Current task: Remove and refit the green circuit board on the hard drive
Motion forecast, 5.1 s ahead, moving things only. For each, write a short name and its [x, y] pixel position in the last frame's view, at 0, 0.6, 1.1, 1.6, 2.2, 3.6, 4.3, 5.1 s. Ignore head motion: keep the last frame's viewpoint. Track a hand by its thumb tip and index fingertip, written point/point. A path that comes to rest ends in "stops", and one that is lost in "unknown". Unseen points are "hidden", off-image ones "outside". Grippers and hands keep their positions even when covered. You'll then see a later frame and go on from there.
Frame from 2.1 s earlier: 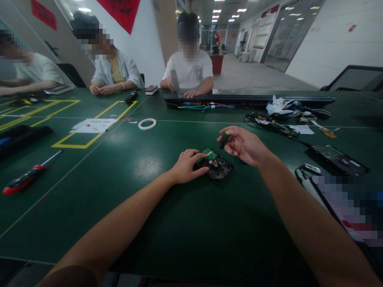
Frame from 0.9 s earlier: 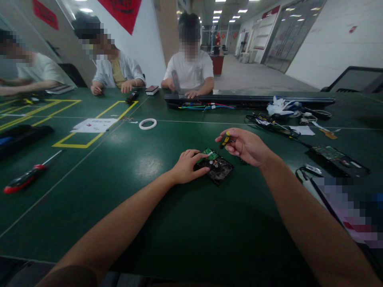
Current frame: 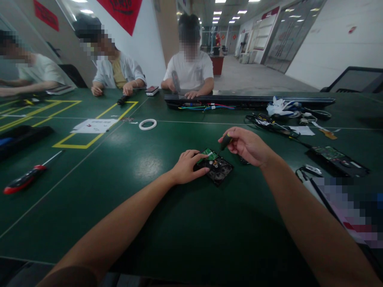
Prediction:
black and yellow screwdriver: [224, 143] [224, 142] [226, 144] [226, 144] [224, 143] [232, 136] hidden [257, 146]
hard drive with attached green board: [215, 167] [215, 166] [215, 166] [215, 167] [215, 166] [215, 166] [208, 162] [166, 151]
black hard drive body: [243, 159] [243, 159] [243, 159] [243, 159] [243, 159] [243, 159] [243, 159] [247, 151]
left hand: [207, 170]/[209, 156] [208, 170]/[208, 156] [207, 170]/[208, 156] [208, 170]/[208, 156] [207, 170]/[208, 156] [207, 169]/[209, 155] [236, 171]/[233, 169] [180, 163]/[185, 162]
right hand: [227, 134]/[226, 135] [229, 132]/[225, 135] [228, 133]/[225, 136] [226, 134]/[224, 137] [226, 130]/[221, 136] [239, 118]/[232, 128] unknown

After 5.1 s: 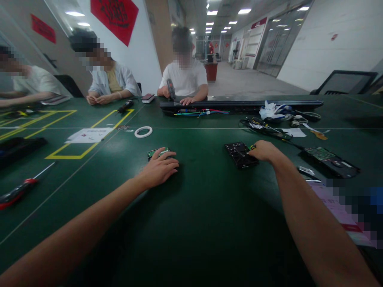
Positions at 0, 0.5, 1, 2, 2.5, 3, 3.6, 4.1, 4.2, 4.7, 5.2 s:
black and yellow screwdriver: [251, 149] [243, 150] [254, 144] hidden hidden hidden [235, 149] [239, 166] [239, 165] [236, 168] [235, 168]
hard drive with attached green board: [160, 159] [148, 157] [145, 154] [148, 150] stops
black hard drive body: [241, 155] [234, 156] [225, 158] [227, 159] [219, 160] [206, 167] [207, 166] [205, 164] [204, 163] [207, 163] [208, 163]
green circuit board: [254, 152] [254, 152] [254, 152] [251, 150] [251, 150] [249, 149] [225, 147] [219, 155] [219, 152] [209, 157] [211, 163]
left hand: [176, 170]/[181, 169] [153, 170]/[147, 158] [148, 162]/[130, 148] [233, 174]/[217, 150] [218, 171]/[213, 149] [205, 181]/[202, 151] [206, 178]/[202, 151] [203, 174]/[200, 151] [203, 171]/[201, 151] [205, 158]/[205, 148] [204, 163]/[205, 165]
right hand: [250, 152]/[254, 153] [244, 154]/[243, 151] [254, 150]/[254, 149] [246, 153]/[257, 150] [246, 153]/[257, 154] [245, 151]/[258, 148] [224, 151]/[229, 144] [226, 151]/[227, 151] [226, 151]/[226, 151] [222, 158]/[218, 155] [222, 161]/[218, 151]

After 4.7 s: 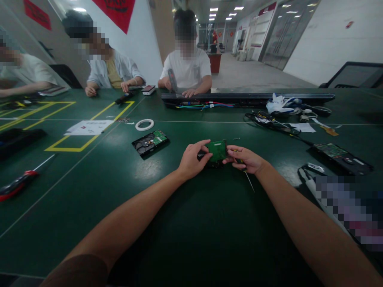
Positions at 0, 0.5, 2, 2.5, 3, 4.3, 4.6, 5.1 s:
left hand: [210, 153]/[210, 142] [208, 158]/[210, 160] [201, 155]/[201, 144] [201, 154]/[203, 147] stops
right hand: [228, 153]/[223, 150] [227, 157]/[223, 146] [220, 155]/[222, 151] [220, 154]/[223, 150] [222, 154]/[225, 150] [219, 152]/[221, 148] [218, 152]/[220, 148] [221, 151]/[222, 146]

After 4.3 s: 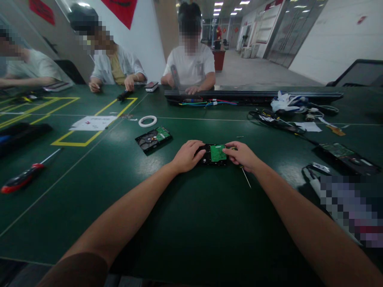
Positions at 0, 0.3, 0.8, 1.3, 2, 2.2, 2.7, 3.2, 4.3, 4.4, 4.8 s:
green circuit board: [218, 153] [217, 152] [220, 151] [225, 147] [222, 151] [222, 153] [219, 156] stops
left hand: [204, 151]/[206, 145] [204, 151]/[206, 146] [204, 151]/[206, 145] [206, 153]/[206, 144] [212, 171]/[211, 146] [212, 175]/[211, 146] [212, 173]/[212, 147] [211, 172]/[215, 151] [212, 171]/[216, 154] stops
right hand: [223, 150]/[224, 146] [221, 149]/[224, 146] [224, 148]/[225, 144] [231, 145]/[233, 141] [229, 149]/[229, 144] [229, 151]/[229, 145] [227, 153]/[225, 146] [225, 154]/[223, 148] [222, 156]/[223, 147] stops

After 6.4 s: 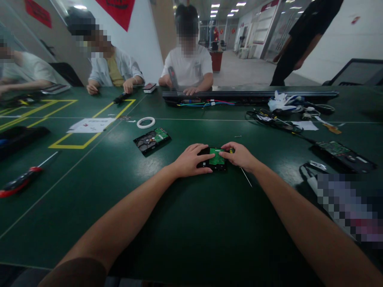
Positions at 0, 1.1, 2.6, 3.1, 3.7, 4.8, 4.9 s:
black and yellow screwdriver: [239, 163] [245, 164] [242, 165] [242, 165] [243, 165] [250, 171] [250, 171]
left hand: [210, 172]/[215, 156] [211, 175]/[210, 148] [211, 176]/[215, 152] [211, 175]/[216, 157] [211, 175]/[216, 157] [205, 160]/[213, 151] [213, 165]/[217, 153]
right hand: [219, 154]/[221, 149] [225, 151]/[228, 149] [224, 154]/[222, 152] [223, 155]/[222, 152] [219, 158]/[220, 153] [221, 146]/[227, 151] [230, 139]/[232, 147]

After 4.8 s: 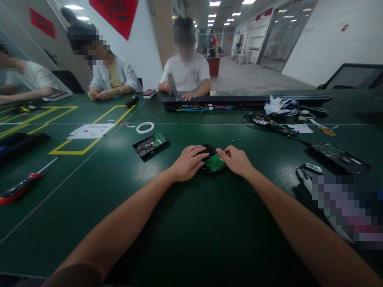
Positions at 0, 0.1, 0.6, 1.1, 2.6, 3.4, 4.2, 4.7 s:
black and yellow screwdriver: [247, 174] [248, 174] [248, 166] [247, 166] [256, 168] stops
left hand: [203, 164]/[211, 154] [211, 168]/[215, 157] [223, 174]/[220, 163] [218, 174]/[219, 166] [215, 177]/[217, 167] [215, 177]/[213, 162] [211, 180]/[215, 167] [213, 180]/[215, 169]
right hand: [219, 150]/[225, 155] [227, 143]/[230, 150] [234, 148]/[235, 147] [234, 149]/[234, 148] [242, 145]/[242, 146] stops

